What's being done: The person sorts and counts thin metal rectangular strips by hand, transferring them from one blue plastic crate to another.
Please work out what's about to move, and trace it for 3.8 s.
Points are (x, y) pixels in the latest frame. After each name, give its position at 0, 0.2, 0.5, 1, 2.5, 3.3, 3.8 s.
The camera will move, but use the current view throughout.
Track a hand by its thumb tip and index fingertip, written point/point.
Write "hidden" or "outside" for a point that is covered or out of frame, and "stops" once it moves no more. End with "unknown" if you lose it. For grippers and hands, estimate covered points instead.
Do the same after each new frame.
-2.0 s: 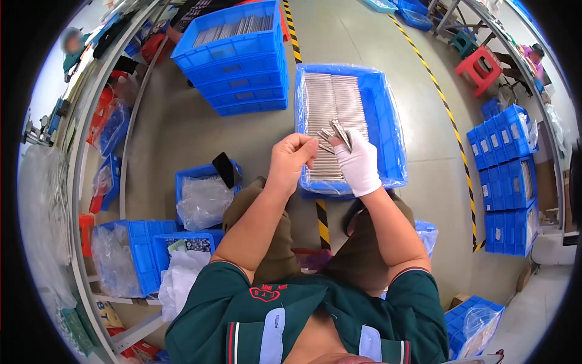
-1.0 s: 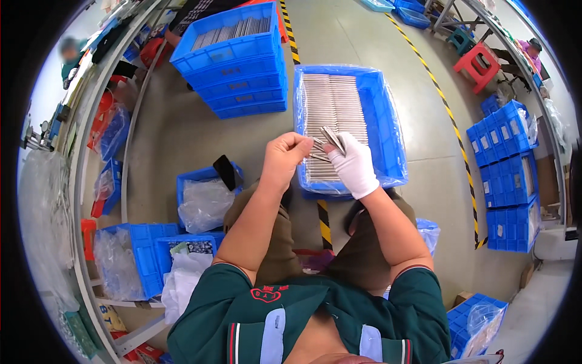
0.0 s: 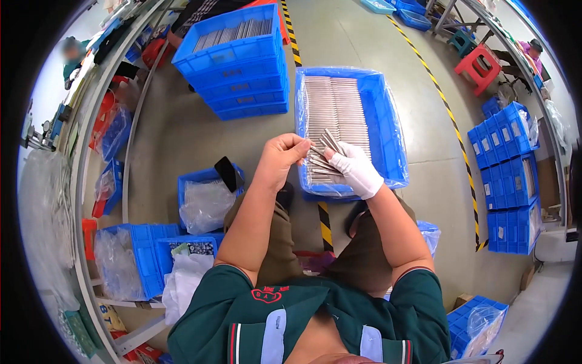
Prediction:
bundle of thin metal strips: (326, 152) (326, 153) (323, 157) (323, 156) (366, 135) (355, 150) (357, 148)
left hand: (309, 143)/(312, 145) (310, 145)/(312, 147) (304, 140)/(308, 141) (309, 145)/(309, 147) (299, 138)/(302, 140) (303, 138)/(308, 142) (306, 139)/(308, 142)
right hand: (327, 150)/(321, 155) (326, 150)/(321, 155) (323, 152)/(319, 161) (320, 153)/(322, 165) (367, 144)/(360, 142) (360, 157)/(362, 153) (363, 150)/(365, 141)

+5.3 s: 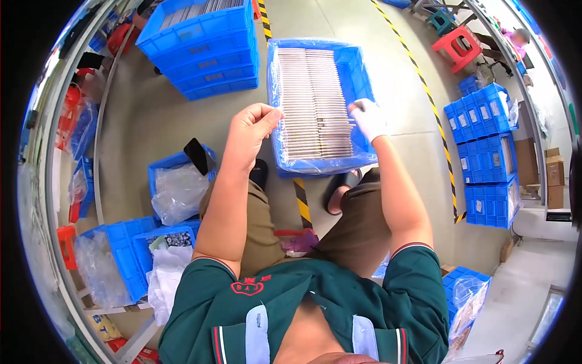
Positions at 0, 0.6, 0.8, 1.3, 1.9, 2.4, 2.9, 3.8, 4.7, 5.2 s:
bundle of thin metal strips: hidden hidden hidden hidden (353, 254) (353, 254) (356, 248) (412, 164) (310, 120) (308, 123)
right hand: (352, 110)/(352, 110) (354, 96)/(334, 105) (354, 97)/(338, 104) (419, 186)/(419, 185) (366, 250)/(365, 252) (366, 242)/(366, 246) (366, 239)/(369, 241) (413, 164)/(405, 165) (309, 126)/(312, 123) (307, 128)/(312, 126)

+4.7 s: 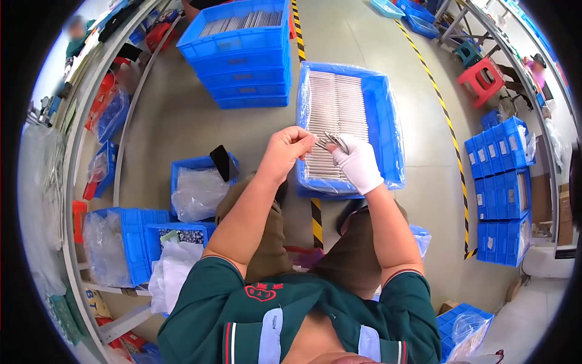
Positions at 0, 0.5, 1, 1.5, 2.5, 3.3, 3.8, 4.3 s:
bundle of thin metal strips: (333, 143) (331, 145) (328, 148) (324, 156) (321, 154) (320, 157) (319, 160) (316, 166)
left hand: (314, 137)/(315, 141) (311, 136)/(312, 137) (319, 144)/(320, 146) (315, 145)/(315, 145) (312, 145)/(312, 144) (315, 150)/(314, 150) stops
right hand: (331, 147)/(334, 146) (329, 150)/(333, 148) (325, 151)/(331, 152) (322, 158)/(327, 168) (321, 156)/(324, 164) (315, 159)/(317, 167) (316, 162)/(316, 170) (315, 164)/(319, 179)

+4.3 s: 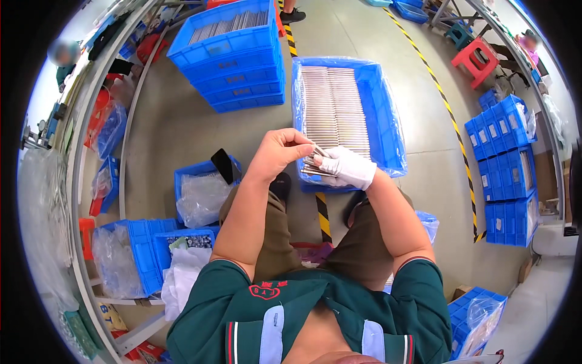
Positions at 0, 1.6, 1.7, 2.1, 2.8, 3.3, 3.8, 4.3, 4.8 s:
bundle of thin metal strips: (316, 160) (330, 137) (328, 143) (330, 139) (321, 139) (342, 128) (339, 129) (336, 128) (331, 136)
left hand: (309, 148)/(309, 146) (312, 123)/(322, 125) (313, 129)/(324, 131) (314, 125)/(319, 132) (297, 114)/(296, 119) (308, 123)/(312, 133) (315, 130)/(314, 136) (319, 135)/(319, 140) (313, 136)/(313, 137)
right hand: (313, 158)/(319, 173) (327, 118)/(322, 128) (333, 109)/(331, 117) (345, 110)/(333, 120) (324, 140)/(319, 154) (338, 133)/(337, 133) (336, 133)/(340, 130) (335, 132)/(340, 128) (331, 140)/(332, 137)

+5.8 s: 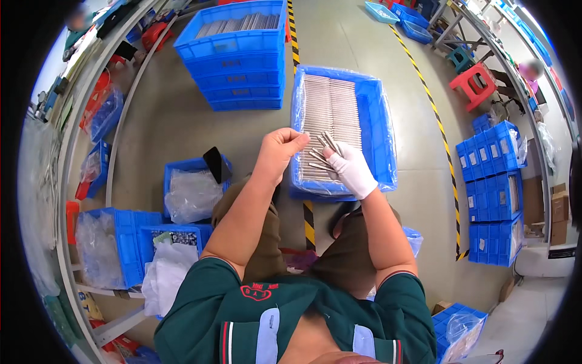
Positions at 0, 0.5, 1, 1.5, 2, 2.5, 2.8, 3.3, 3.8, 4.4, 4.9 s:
bundle of thin metal strips: (326, 152) (322, 157) (323, 157) (320, 162) (319, 161) (313, 167) (314, 168) (356, 122) (343, 123) (342, 115) (346, 112)
left hand: (310, 139)/(309, 142) (306, 142)/(307, 146) (305, 141)/(307, 142) (310, 150)/(309, 151) (313, 148)/(315, 149) (308, 147)/(310, 148) (310, 148)/(312, 149) (296, 131)/(299, 137) stops
right hand: (325, 150)/(322, 156) (325, 152)/(322, 161) (324, 151)/(321, 161) (319, 158)/(320, 168) (320, 155)/(319, 167) (312, 164)/(310, 177) (312, 166)/(313, 177) (356, 125)/(355, 126) (346, 125)/(348, 120) (347, 114)/(343, 112) (359, 107)/(361, 103)

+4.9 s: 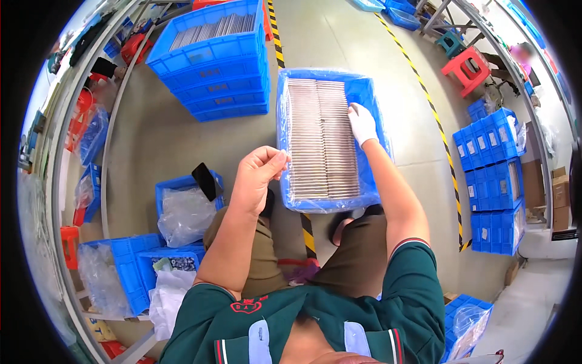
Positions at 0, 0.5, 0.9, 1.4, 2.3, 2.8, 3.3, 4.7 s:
bundle of thin metal strips: hidden hidden hidden (369, 284) (367, 268) (371, 264) (366, 272) (313, 152)
right hand: (349, 108)/(351, 103) (353, 100)/(336, 110) (416, 144)/(416, 138) (390, 283)/(386, 285) (374, 260)/(376, 263) (376, 253)/(380, 256) (374, 267)/(371, 266) (309, 159)/(308, 157)

